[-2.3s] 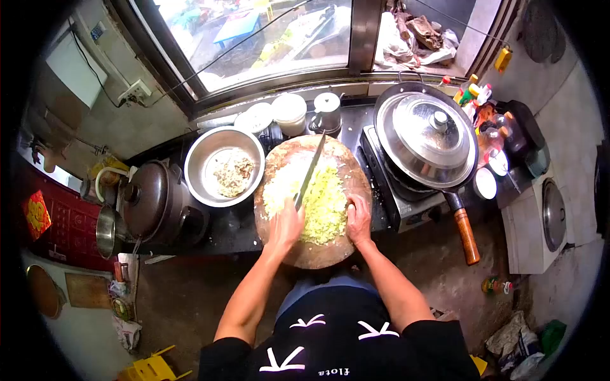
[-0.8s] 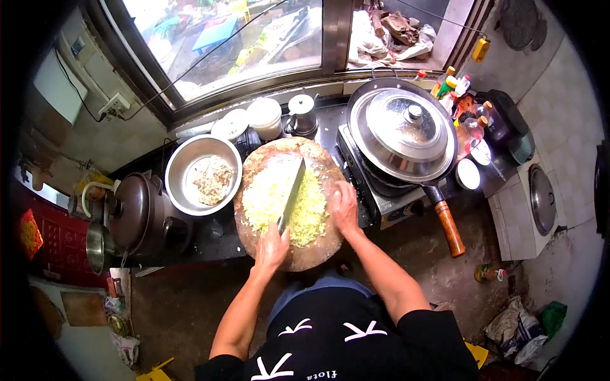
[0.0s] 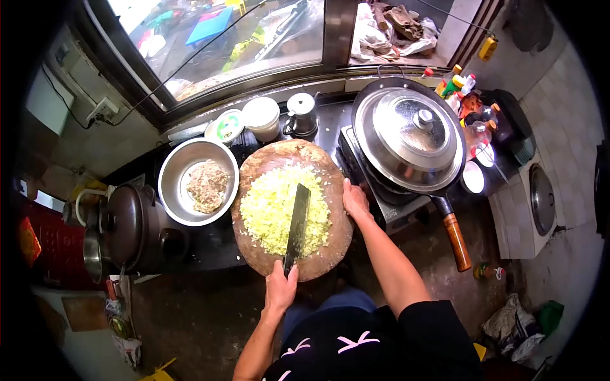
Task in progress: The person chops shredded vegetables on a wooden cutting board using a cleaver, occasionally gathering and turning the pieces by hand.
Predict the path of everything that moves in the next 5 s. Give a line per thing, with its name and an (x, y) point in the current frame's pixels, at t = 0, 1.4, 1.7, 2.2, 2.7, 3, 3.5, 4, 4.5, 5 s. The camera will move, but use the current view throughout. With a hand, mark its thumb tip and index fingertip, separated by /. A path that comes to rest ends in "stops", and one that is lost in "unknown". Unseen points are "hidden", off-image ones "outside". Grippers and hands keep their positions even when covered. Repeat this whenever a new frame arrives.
steel cleaver: (297, 227) (287, 221) (292, 223) (291, 221) (299, 221) (308, 221) (293, 219) (308, 229) (323, 235) (323, 250)
left hand: (296, 266)/(286, 270) (290, 264)/(277, 266) (290, 263)/(278, 264) (287, 260)/(275, 260) (291, 257)/(279, 254) (297, 258)/(284, 255) (285, 253)/(274, 251) (301, 262)/(288, 259) (311, 270)/(299, 268) (308, 279)/(296, 274)
right hand: (348, 178)/(348, 190) (358, 230)/(355, 226) (336, 226)/(331, 218) (337, 221)/(333, 215) (338, 228)/(334, 223) (344, 227)/(341, 221) (334, 213)/(331, 206) (341, 224)/(336, 220) (345, 227)/(341, 223) (357, 228)/(354, 224)

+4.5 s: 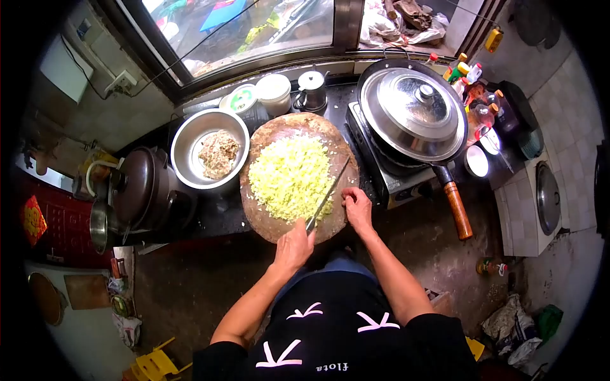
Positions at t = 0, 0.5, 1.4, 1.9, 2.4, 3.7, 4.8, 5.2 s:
steel cleaver: (327, 196) (326, 210) (286, 168) (247, 193) (267, 183) (283, 173) (302, 172) (301, 186)
left hand: (313, 231)/(301, 228) (309, 239)/(298, 234) (280, 208)/(268, 206) (253, 225)/(244, 228) (278, 214)/(267, 216) (245, 211)/(240, 198) (260, 209)/(251, 197) (253, 213)/(246, 200)
right hand: (348, 195)/(345, 191) (360, 197)/(358, 192) (300, 209)/(294, 207) (319, 207)/(312, 206) (303, 211)/(297, 212) (301, 209)/(310, 202) (324, 212)/(333, 205) (327, 216)/(332, 207)

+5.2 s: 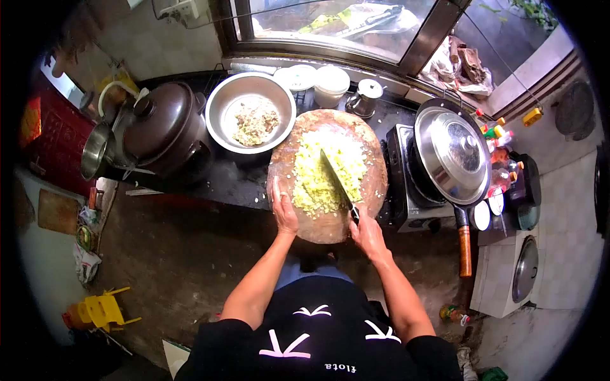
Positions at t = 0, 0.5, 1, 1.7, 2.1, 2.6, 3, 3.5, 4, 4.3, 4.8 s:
steel cleaver: (338, 184) (315, 231) (336, 188) (347, 165) (338, 169) (359, 161) (339, 167) (329, 167) (343, 158) (339, 165) (347, 158)
pile of chopped cabbage: (329, 172) (329, 172) (334, 160) (331, 167) stops
left hand: (282, 193)/(275, 178) (249, 206)/(251, 192) (269, 199)/(270, 185) (290, 178)/(283, 163) stops
right hand: (353, 221)/(361, 213) (354, 252)/(351, 243) (351, 211)/(356, 205) (354, 206)/(363, 201) (344, 211)/(354, 206) (360, 204)/(368, 200) (343, 204)/(353, 201) (334, 208)/(344, 204) (343, 200)/(353, 200) (343, 207)/(352, 203) (347, 201)/(356, 198)

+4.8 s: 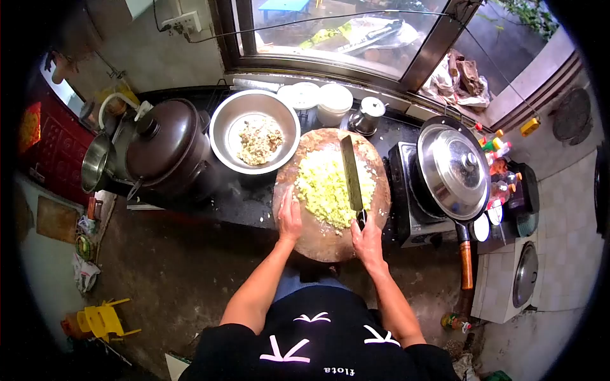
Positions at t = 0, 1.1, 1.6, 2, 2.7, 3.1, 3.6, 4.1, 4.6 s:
steel cleaver: (353, 179) (338, 195) (295, 166) (324, 175) (341, 182) (335, 183) (281, 212) (336, 189) (347, 193)
pile of chopped cabbage: (334, 186) (334, 186) (334, 186) (334, 186) (334, 186) (334, 186) (334, 186) (348, 191) (344, 192)
left hand: (294, 202)/(291, 187) (343, 219)/(342, 215) (289, 195)/(280, 189) (309, 204)/(301, 197) (331, 212)/(321, 207) (327, 212)/(316, 208) (283, 237)/(281, 242) (331, 225)/(321, 219) (338, 220)/(329, 216)
right hand: (354, 222)/(361, 219) (335, 243)/(341, 229) (358, 233)/(353, 235) (356, 230)/(351, 233) (369, 197)/(375, 185) (372, 197)/(375, 185) (371, 200)/(374, 188) (372, 199)/(375, 187) (367, 197)/(372, 186)

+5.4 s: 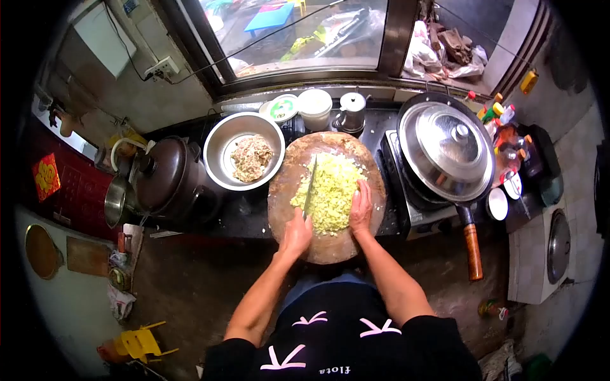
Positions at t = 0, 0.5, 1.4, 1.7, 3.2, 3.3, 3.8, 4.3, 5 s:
steel cleaver: (310, 190) (326, 193) (341, 203) (351, 241) (319, 183) (314, 187) (328, 197) (339, 208) (344, 208)
left hand: (310, 217)/(301, 214) (322, 221)/(312, 220) (330, 234)/(321, 229) (319, 263)/(322, 254) (307, 216)/(298, 212) (305, 214)/(297, 210) (316, 225)/(307, 221) (324, 236)/(315, 232) (328, 240)/(319, 235)
right hand: (357, 193)/(359, 182) (358, 193)/(360, 181) (382, 197)/(376, 187) (411, 210)/(403, 199) (349, 204)/(344, 197) (356, 204)/(351, 198) (369, 201)/(369, 190) (372, 198)/(369, 188) (377, 203)/(373, 193)

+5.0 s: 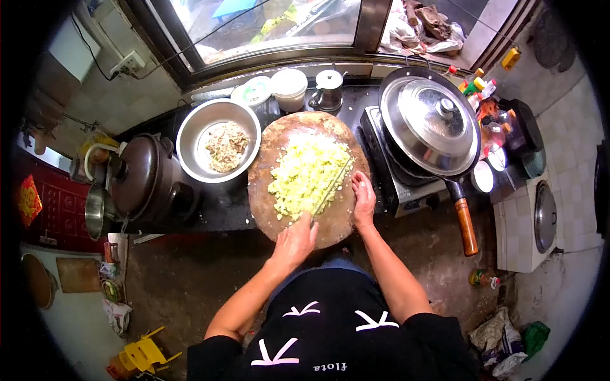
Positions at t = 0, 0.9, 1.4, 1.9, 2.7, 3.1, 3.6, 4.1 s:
steel cleaver: (330, 190) (324, 196) (293, 175) (294, 178) (308, 179) (298, 184) (320, 178) (319, 176)
left hand: (316, 226)/(306, 221) (313, 226)/(304, 222) (289, 212)/(280, 211) (289, 212)/(279, 211) (299, 216)/(289, 214) (294, 214)/(284, 213) (312, 213)/(302, 212) (312, 213)/(301, 211)
right hand: (363, 182)/(358, 172) (368, 185)/(361, 176) (352, 184)/(345, 175) (355, 183)/(347, 175) (362, 181)/(352, 177) stops

